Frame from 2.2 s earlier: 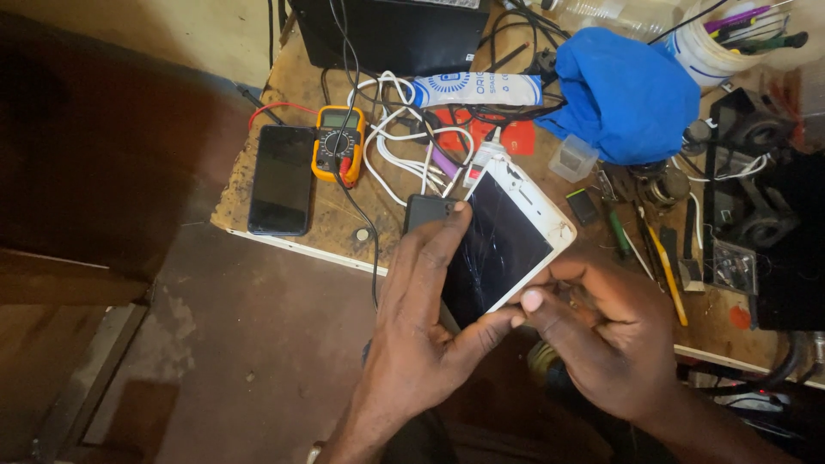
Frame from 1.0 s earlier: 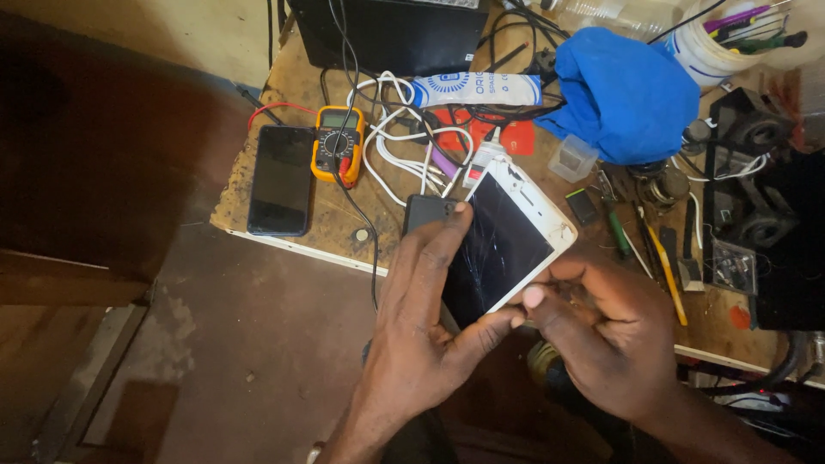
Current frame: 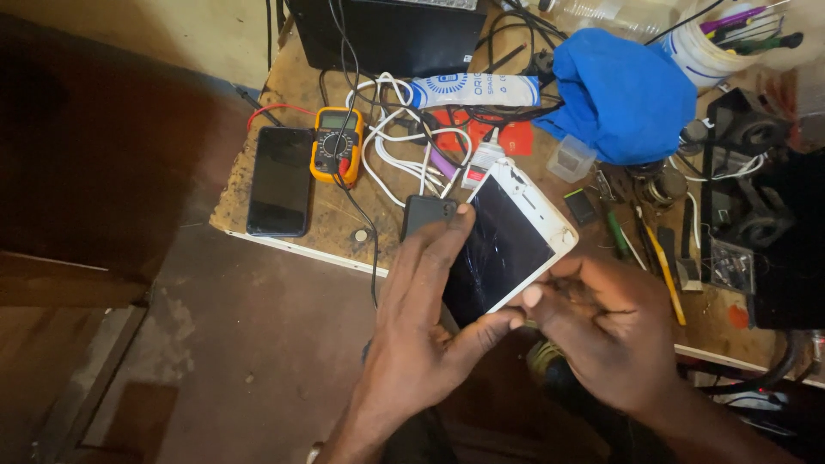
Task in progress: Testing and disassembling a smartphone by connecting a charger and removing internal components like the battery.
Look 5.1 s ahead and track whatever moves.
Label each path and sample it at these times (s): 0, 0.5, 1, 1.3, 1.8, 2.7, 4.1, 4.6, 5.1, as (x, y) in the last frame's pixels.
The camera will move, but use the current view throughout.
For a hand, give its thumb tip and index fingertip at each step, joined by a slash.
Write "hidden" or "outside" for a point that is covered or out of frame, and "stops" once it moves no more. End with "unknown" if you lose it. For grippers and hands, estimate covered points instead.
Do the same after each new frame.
left hand: (515, 317)/(468, 213) (511, 322)/(438, 203) (517, 320)/(458, 203) stops

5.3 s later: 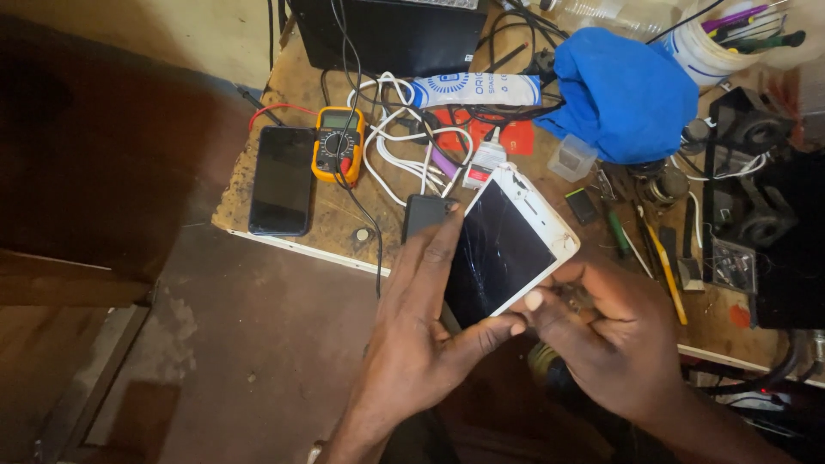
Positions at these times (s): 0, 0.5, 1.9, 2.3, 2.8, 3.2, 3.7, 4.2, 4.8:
white smartphone with cracked screen: (496, 259) (496, 259) (496, 257) (497, 256) (496, 256) (494, 260) (504, 266) (490, 260) (480, 260)
left hand: (518, 323)/(463, 207) (517, 326)/(459, 206) (516, 321)/(459, 207) (515, 320)/(462, 207) (515, 322)/(458, 207) (521, 324)/(467, 206) (508, 337)/(493, 234) (439, 311)/(516, 273) (424, 303)/(491, 259)
right hand: (531, 295)/(535, 301) (532, 293)/(534, 303) (532, 293)/(528, 297) (534, 293)/(530, 295) (534, 292)/(528, 298) (532, 304)/(542, 300) (529, 314)/(526, 314) (534, 310)/(524, 298) (527, 307)/(510, 268)

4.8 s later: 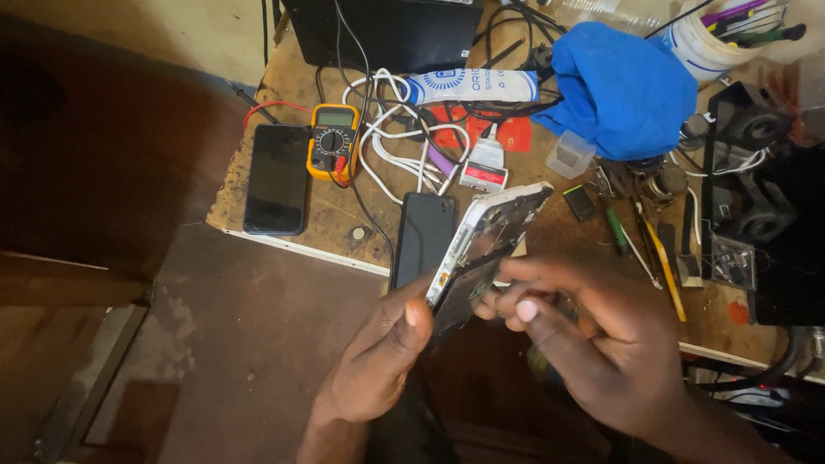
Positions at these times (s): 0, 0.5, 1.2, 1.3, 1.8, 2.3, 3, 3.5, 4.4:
white smartphone with cracked screen: (474, 260) (479, 255) (494, 257) (494, 253) (492, 249) (516, 244) (568, 202) (562, 209) (575, 209)
black charging cable: (392, 246) (392, 246) (392, 246) (392, 246) (392, 246) (392, 246) (337, 250) (330, 252) (340, 254)
left hand: (416, 305)/(487, 259) (442, 315)/(500, 250) (510, 314)/(439, 206) (510, 314)/(441, 200) (501, 317)/(436, 197) (451, 283)/(433, 213) (462, 270)/(451, 253) (455, 266)/(447, 262) (456, 275)/(456, 271)
right hand: (523, 308)/(506, 268) (501, 329)/(492, 274) (512, 305)/(510, 290) (514, 299)/(505, 267) (519, 286)/(520, 296) (516, 263)/(499, 243) (577, 219)/(564, 254) (570, 222)/(557, 187) (575, 232)/(569, 204)

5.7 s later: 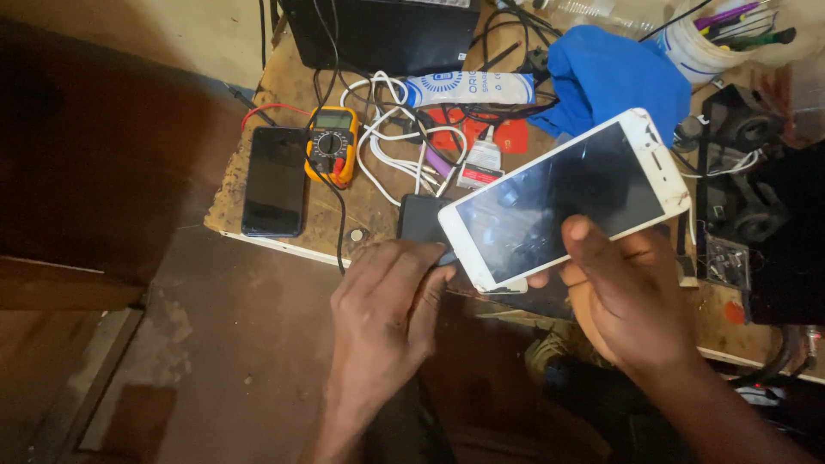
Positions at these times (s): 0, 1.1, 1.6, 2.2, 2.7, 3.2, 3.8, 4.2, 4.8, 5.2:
white smartphone with cracked screen: (565, 201) (565, 181) (668, 115) (585, 182) (539, 224) (513, 232) (496, 220) (475, 234) (467, 247) (473, 249)
black charging cable: (340, 245) (356, 249) (403, 181) (400, 216) (380, 242) (369, 259) (361, 261) (338, 270) stops
left hand: (445, 267)/(445, 258) (560, 390)/(550, 383) unknown
right hand: (571, 224)/(554, 232) (588, 196)/(558, 178) (723, 134)/(650, 115) (611, 200)/(590, 178) (549, 246)/(529, 233) (539, 227)/(514, 243) (541, 211)/(519, 211) (520, 235)/(503, 239) (519, 247)/(510, 243) (513, 252)/(506, 240)

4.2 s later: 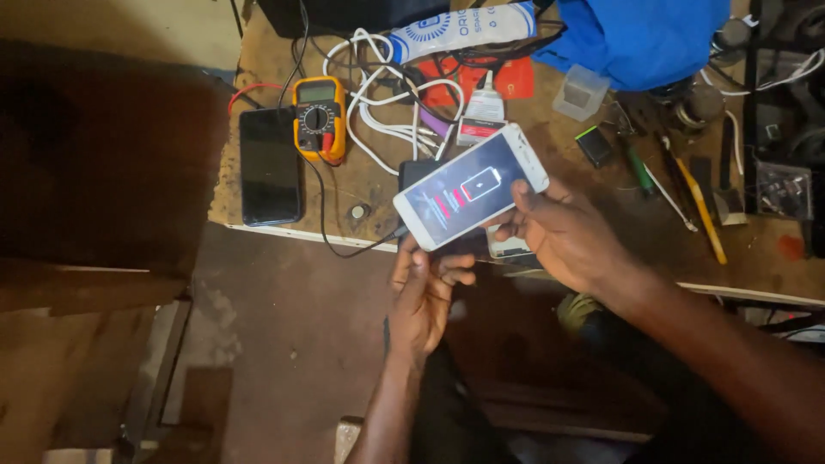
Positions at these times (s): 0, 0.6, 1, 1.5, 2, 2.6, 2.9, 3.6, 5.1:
white smartphone with cracked screen: (470, 188) (467, 204) (472, 206) stops
right hand: (518, 183)/(502, 190) (522, 197)/(514, 194) (514, 203)/(508, 191) (511, 224)/(498, 192) (510, 219)/(499, 189) (524, 186)/(507, 191) (523, 181)/(504, 189) (521, 180)/(504, 188) (515, 190)/(502, 186)

